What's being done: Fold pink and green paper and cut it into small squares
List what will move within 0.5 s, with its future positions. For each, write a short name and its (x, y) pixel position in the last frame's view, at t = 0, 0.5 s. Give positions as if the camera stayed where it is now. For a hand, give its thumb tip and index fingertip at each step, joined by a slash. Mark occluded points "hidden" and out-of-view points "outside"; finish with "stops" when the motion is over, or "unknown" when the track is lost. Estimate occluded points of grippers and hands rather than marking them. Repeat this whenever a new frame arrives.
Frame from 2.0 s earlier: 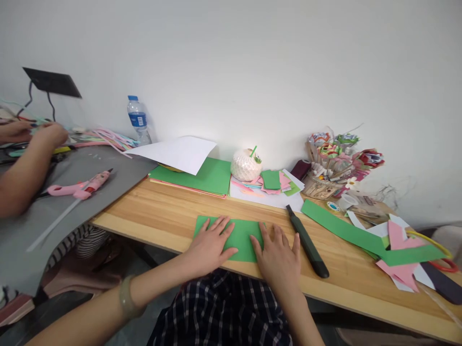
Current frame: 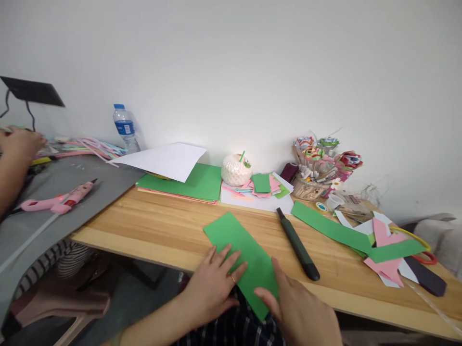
folded green paper sheet: (244, 259) (231, 243)
left hand: (240, 300)/(245, 264) (221, 264)/(226, 275)
right hand: (257, 281)/(269, 257) (260, 281)/(248, 275)

